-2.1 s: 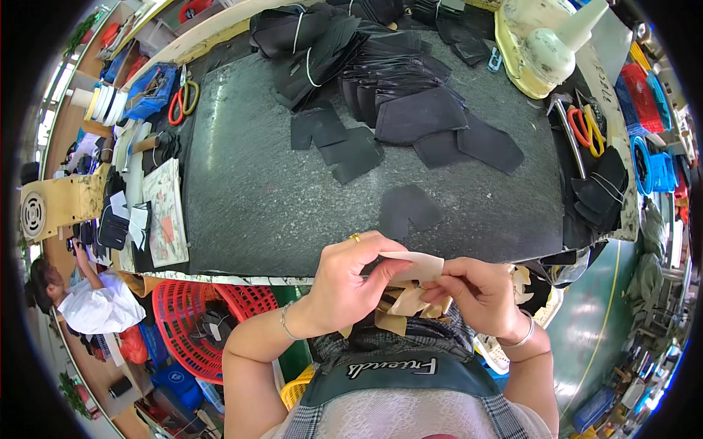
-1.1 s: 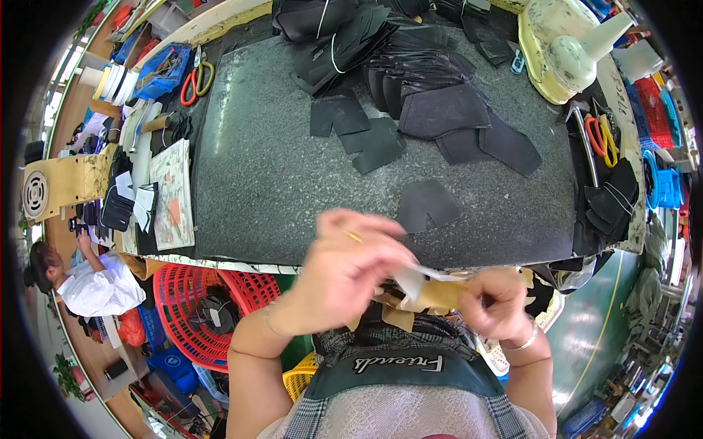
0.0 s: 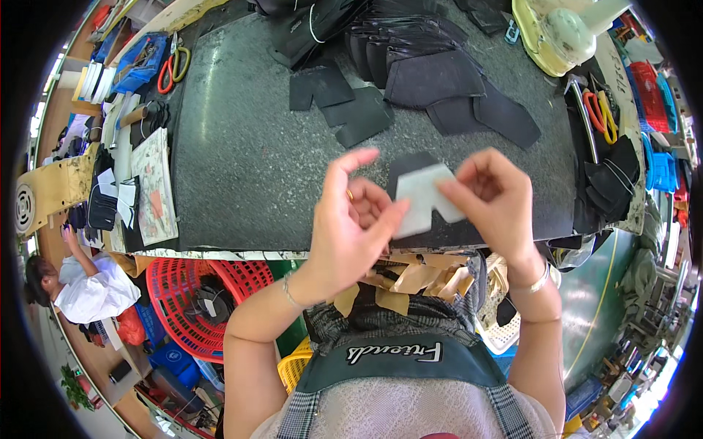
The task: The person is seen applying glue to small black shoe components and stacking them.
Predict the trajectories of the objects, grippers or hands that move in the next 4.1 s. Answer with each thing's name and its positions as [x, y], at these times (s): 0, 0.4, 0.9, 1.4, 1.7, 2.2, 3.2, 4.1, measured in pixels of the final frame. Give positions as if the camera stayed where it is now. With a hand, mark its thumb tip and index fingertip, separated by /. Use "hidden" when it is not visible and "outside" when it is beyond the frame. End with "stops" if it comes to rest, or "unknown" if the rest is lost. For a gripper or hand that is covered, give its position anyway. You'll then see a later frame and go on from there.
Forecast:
white notched adhesive patch: [425, 198] [417, 178] [421, 177] [467, 158] hidden hidden hidden hidden
small black notched piece: [413, 166] [431, 167] [454, 168] [477, 170] [583, 94] hidden hidden hidden
small black notched piece: [320, 85] [320, 85] [320, 85] [320, 85] [299, 109] [305, 119] [550, 116] [572, 110]
small black notched piece: [361, 116] [361, 116] [361, 116] [360, 105] [337, 121] [313, 128] [549, 148] [567, 135]
black shoe panel: [434, 78] [434, 78] [434, 78] [434, 78] [434, 78] [434, 78] [434, 78] [432, 109]
black shoe panel: [506, 114] [506, 114] [506, 114] [506, 114] [506, 114] [506, 114] [506, 114] [536, 126]
black shoe panel: [455, 116] [455, 116] [455, 116] [455, 116] [455, 116] [455, 116] [455, 116] [461, 141]
left hand: [404, 210]/[374, 157] [396, 182]/[359, 131] [395, 189]/[382, 136] [355, 135]/[354, 104] [313, 150]/[319, 129] [307, 159]/[308, 127] [395, 185]/[396, 148] [413, 133]/[404, 118]
right hand: [440, 188]/[456, 182] [429, 168]/[445, 169] [453, 166]/[465, 138] [483, 176]/[501, 148] [539, 134]/[559, 103] [347, 161]/[332, 124] [566, 141]/[580, 110] [520, 129]/[531, 150]

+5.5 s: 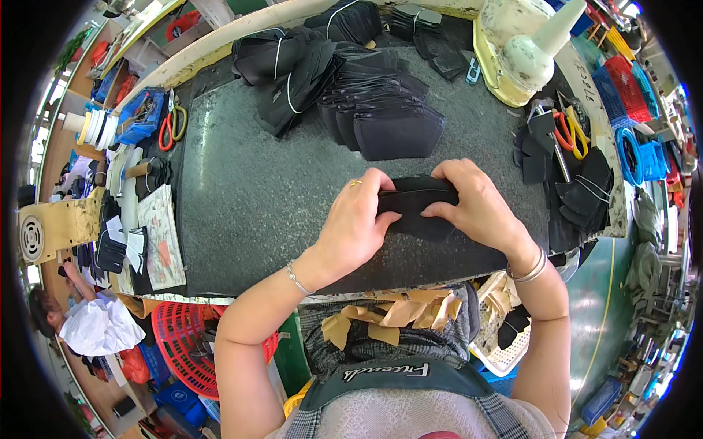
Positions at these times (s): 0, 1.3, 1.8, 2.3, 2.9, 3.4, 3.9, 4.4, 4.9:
stack of black shoe panels: [390, 128] [368, 170] [365, 255] [393, 225] [400, 189] [392, 183] [402, 186] [405, 193] [402, 185]
white conical glue pot lid: [531, 58] [531, 58] [531, 58] [531, 58] [607, 54] [552, 56] stops
yellow taped glue brush: hidden hidden hidden hidden [518, 72] [518, 72] [518, 72] [546, 90] [551, 106]
left hand: [392, 210]/[388, 182] [370, 192]/[295, 119] [375, 252]/[368, 213] [393, 232]/[383, 200] [402, 197]/[383, 172] [396, 196]/[377, 159] [391, 205]/[373, 167] [402, 189]/[383, 166] [394, 189]/[381, 180]
right hand: [432, 208]/[438, 170] [398, 193]/[406, 155] [400, 267]/[406, 231] [560, 82]/[585, 67] [621, 44]/[621, 50] [534, 69]/[537, 63] [454, 148]/[460, 128] [547, 91]/[540, 70] [558, 101]/[556, 92]

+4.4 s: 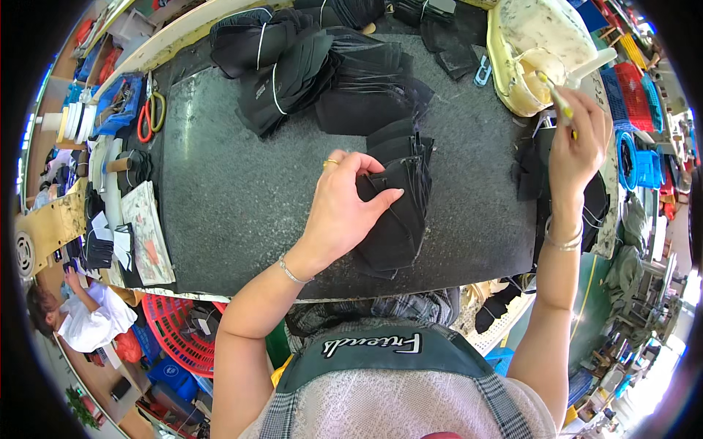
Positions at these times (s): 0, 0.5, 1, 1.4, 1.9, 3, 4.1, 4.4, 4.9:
stack of black shoe panels: [395, 203] [394, 199] [390, 199] [390, 205] [398, 205] [403, 187] [397, 188] [409, 188] [409, 186]
yellow taped glue brush: [558, 101] [560, 118] [565, 131] [533, 172] [463, 193] [487, 173] [494, 185] [469, 179] [490, 181]
left hand: [393, 195]/[374, 170] [385, 199]/[371, 187] [375, 188]/[376, 173] [373, 184]/[373, 171] [385, 194]/[382, 173] [389, 186]/[371, 149] [388, 194]/[377, 164] [393, 189]/[385, 155] [392, 188]/[387, 152]
right hand: [562, 111]/[560, 90] [572, 124]/[571, 112] [591, 140]/[586, 124] [546, 175]/[560, 156] [456, 193]/[462, 174] [482, 166]/[487, 150] [483, 177]/[492, 160] [458, 170]/[463, 155] [473, 168]/[476, 157]

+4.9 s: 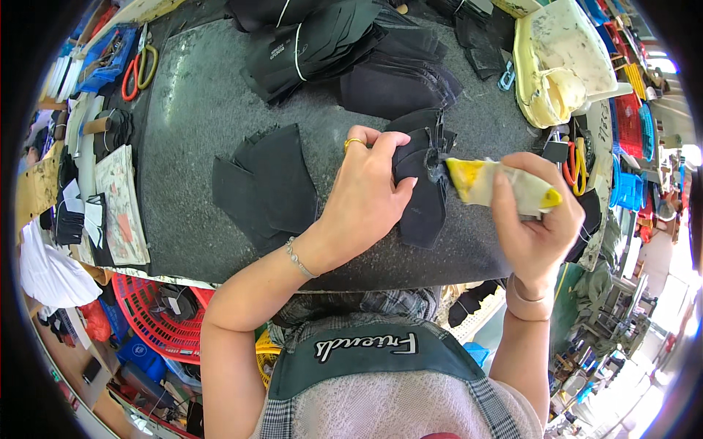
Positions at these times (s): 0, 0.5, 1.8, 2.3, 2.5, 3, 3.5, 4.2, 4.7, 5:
yellow taped glue brush: [500, 184] [527, 150] [481, 166] [504, 184] [562, 177] [486, 142] [558, 155] [545, 155] [533, 221] [506, 277]
left hand: [402, 178]/[404, 140] [403, 184]/[400, 147] [387, 190]/[390, 159] [397, 184]/[398, 158] [295, 201]/[294, 170] [414, 147]/[406, 117] [383, 184]/[379, 139] [419, 170]/[409, 136] [375, 211]/[371, 192] [400, 212]/[399, 199]
right hand: [502, 174]/[508, 164] [554, 125]/[549, 109] [489, 140]/[492, 131] [516, 152]/[513, 142] [580, 155]/[578, 140] [488, 120]/[493, 113] [566, 135]/[570, 128] [549, 133]/[552, 122] [532, 187]/[543, 173] [482, 221]/[500, 214]

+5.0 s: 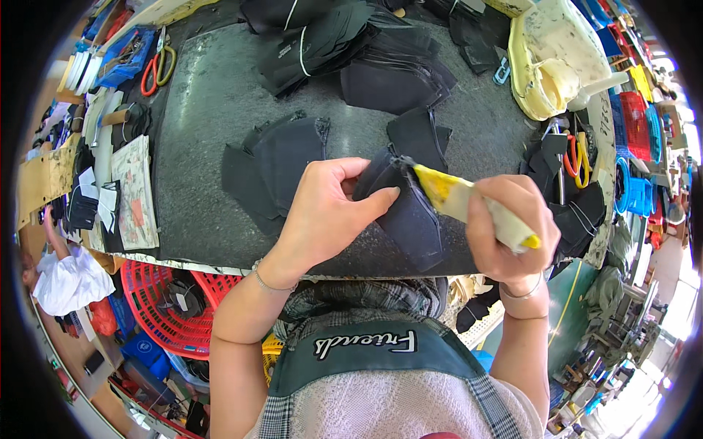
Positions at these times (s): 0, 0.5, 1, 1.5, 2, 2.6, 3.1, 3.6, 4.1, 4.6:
stack of black shoe panels: [420, 140] [420, 140] [420, 140] [420, 140] [420, 140] [420, 140] [413, 161] stops
yellow taped glue brush: [472, 204] [513, 147] [460, 116] [536, 135] [505, 131] [549, 103] [544, 90] [544, 90] [571, 114] [479, 161]
left hand: [397, 195]/[396, 184] [332, 179]/[325, 135] [417, 193]/[417, 150] [356, 178]/[375, 141] [424, 220]/[433, 181] [411, 220]/[427, 190] [418, 225]/[424, 198] stops
right hand: [474, 197]/[488, 183] [519, 136]/[526, 126] [463, 110]/[470, 98] [544, 122]/[546, 116] [510, 119]/[512, 112] [553, 128]/[552, 101] [438, 142]/[442, 146] [555, 103]/[544, 107] [580, 141]/[578, 114] [502, 162]/[505, 141]

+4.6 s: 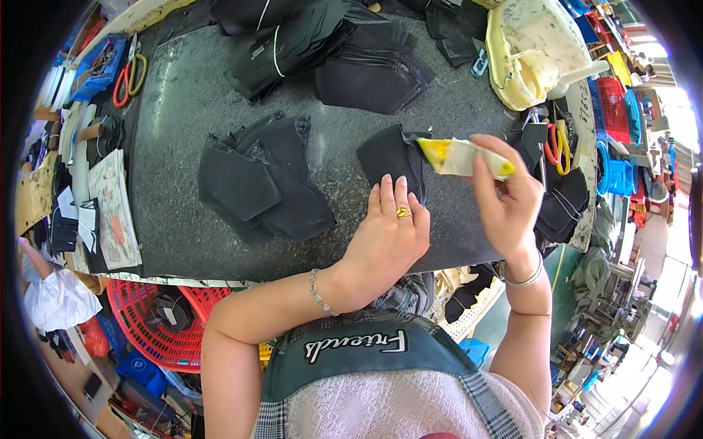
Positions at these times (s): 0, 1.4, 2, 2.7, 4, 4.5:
stack of black shoe panels: [392, 159] [392, 159] [392, 159] [238, 190] [176, 141] [176, 141]
stack of black shoe panels: [372, 81] [372, 81] [372, 81] [372, 81] [376, 95] [372, 171]
yellow taped glue brush: [464, 158] [475, 129] [467, 136] [531, 85] stops
left hand: [402, 224]/[406, 196] [406, 223]/[408, 196] [406, 223]/[408, 196] [266, 252]/[251, 213] [335, 143]/[308, 99] [386, 181]/[382, 160]
right hand: [484, 156]/[487, 136] [484, 121]/[479, 114] [483, 121]/[480, 108] [396, 175]/[392, 137] [391, 125]/[413, 119] [404, 143]/[406, 124]

